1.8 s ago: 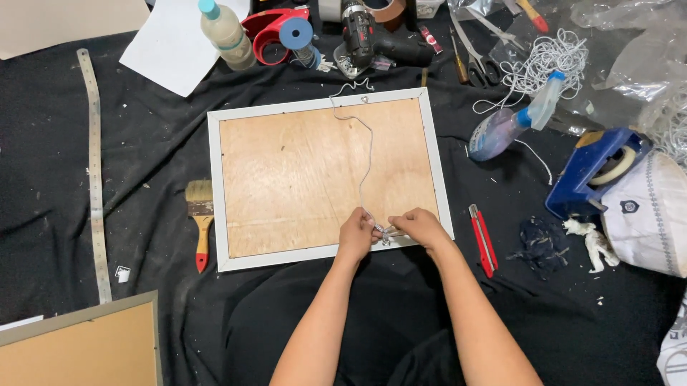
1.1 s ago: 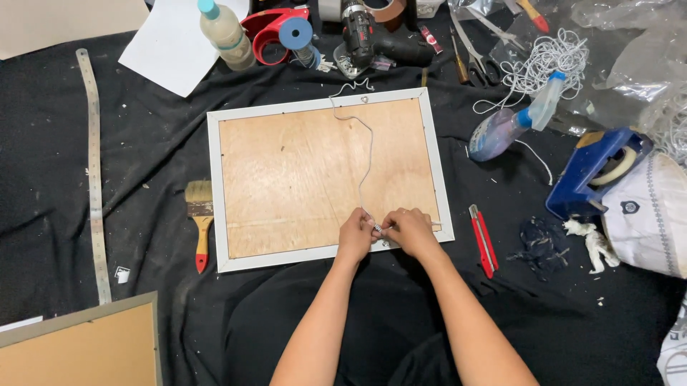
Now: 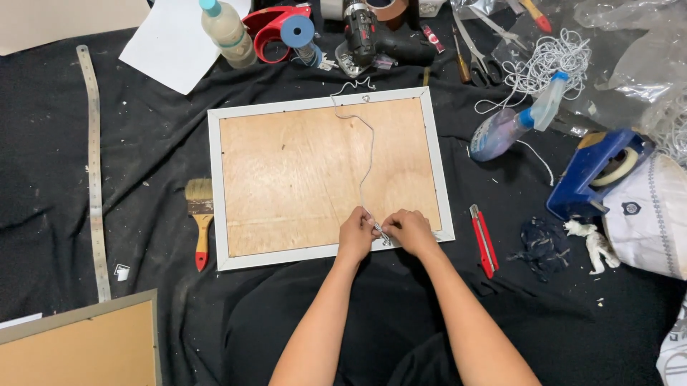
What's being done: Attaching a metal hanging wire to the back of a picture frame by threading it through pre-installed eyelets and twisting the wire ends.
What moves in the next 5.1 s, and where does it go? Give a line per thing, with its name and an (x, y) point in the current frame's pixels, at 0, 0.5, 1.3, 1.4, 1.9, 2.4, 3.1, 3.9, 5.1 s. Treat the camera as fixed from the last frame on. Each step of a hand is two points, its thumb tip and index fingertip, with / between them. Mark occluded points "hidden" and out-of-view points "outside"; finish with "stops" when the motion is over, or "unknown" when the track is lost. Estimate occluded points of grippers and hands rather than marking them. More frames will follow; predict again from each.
right hand: (386, 231)/(386, 230) (382, 241)/(387, 237) (387, 234)/(392, 236) (388, 230)/(392, 235) (403, 221)/(413, 231) (388, 236)/(390, 234) (387, 233)/(388, 232) (378, 244)/(387, 239) (395, 227)/(397, 214)

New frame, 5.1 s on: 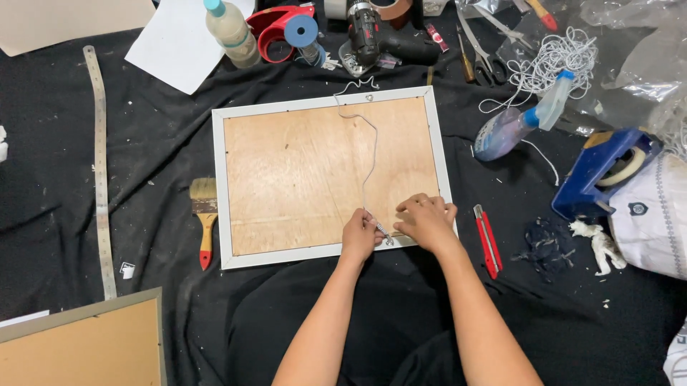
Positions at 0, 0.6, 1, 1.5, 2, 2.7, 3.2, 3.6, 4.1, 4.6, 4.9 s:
right hand: (398, 227)/(400, 214) (389, 233)/(392, 229) (390, 234)/(390, 235) (383, 241)/(390, 237) (389, 238)/(396, 239) (402, 234)/(409, 234) (394, 235)/(395, 235) (391, 233)/(393, 230) (391, 233)/(391, 235) (385, 241)/(391, 238) (390, 241)/(396, 240)

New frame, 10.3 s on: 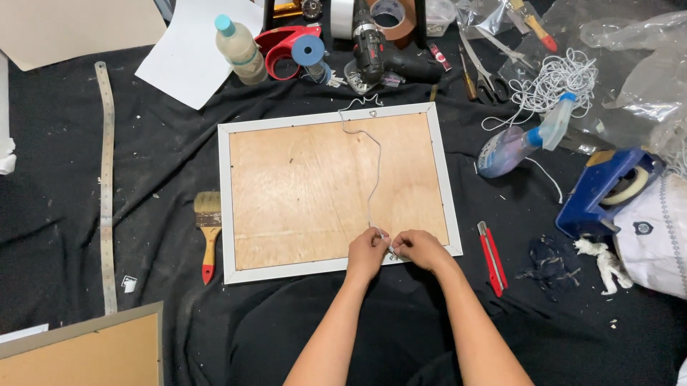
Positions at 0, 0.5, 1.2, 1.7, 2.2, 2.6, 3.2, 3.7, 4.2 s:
thin grey hanging wire: (378, 182) (377, 182) (374, 180) (372, 182) (374, 180) (366, 178) (364, 181) stops
left hand: (386, 241)/(386, 239) (384, 238)/(386, 241) (384, 236)/(386, 236) (383, 236)/(385, 233) (377, 240)/(384, 235) (380, 239)/(380, 231) (389, 246)/(385, 244) (385, 252)/(382, 256) (387, 254)/(386, 254)
right hand: (398, 252)/(395, 252) (396, 249)/(401, 242) (396, 244)/(396, 244) (395, 248)/(391, 242) (396, 241)/(390, 241) (393, 245)/(392, 239) (393, 244)/(392, 238) (397, 234)/(394, 236) (388, 242)/(390, 244)

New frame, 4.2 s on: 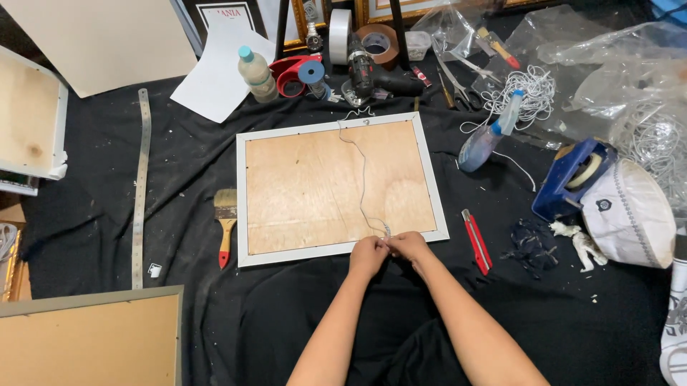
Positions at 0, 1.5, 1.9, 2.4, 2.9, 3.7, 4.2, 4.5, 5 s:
thin grey hanging wire: (363, 187) (352, 186) (354, 185) (353, 185) stops
left hand: (385, 249)/(385, 250) (382, 244)/(380, 240) (383, 244)/(377, 242) (381, 244)/(380, 238) (382, 243)/(379, 239) (382, 242)/(378, 238) (381, 240)/(379, 235) (377, 233)/(382, 233) (371, 236)/(370, 236)

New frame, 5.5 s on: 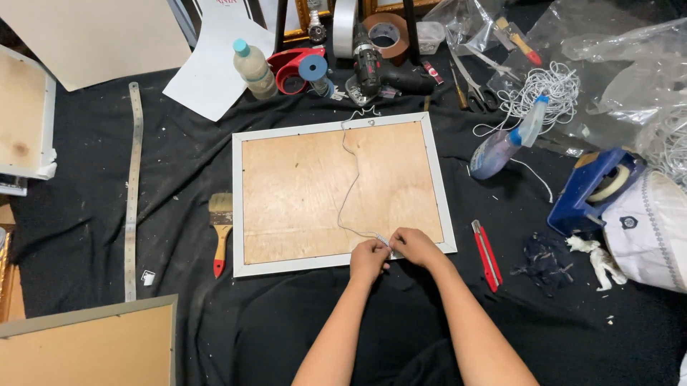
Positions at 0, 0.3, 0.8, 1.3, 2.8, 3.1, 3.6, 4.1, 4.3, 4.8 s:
left hand: (387, 252)/(388, 251) (388, 253)/(389, 251) (388, 253)/(389, 251) (387, 253)/(389, 252) (388, 249)/(384, 250) (381, 250)/(378, 250) (367, 237)/(370, 233) (385, 252)/(383, 243) stops

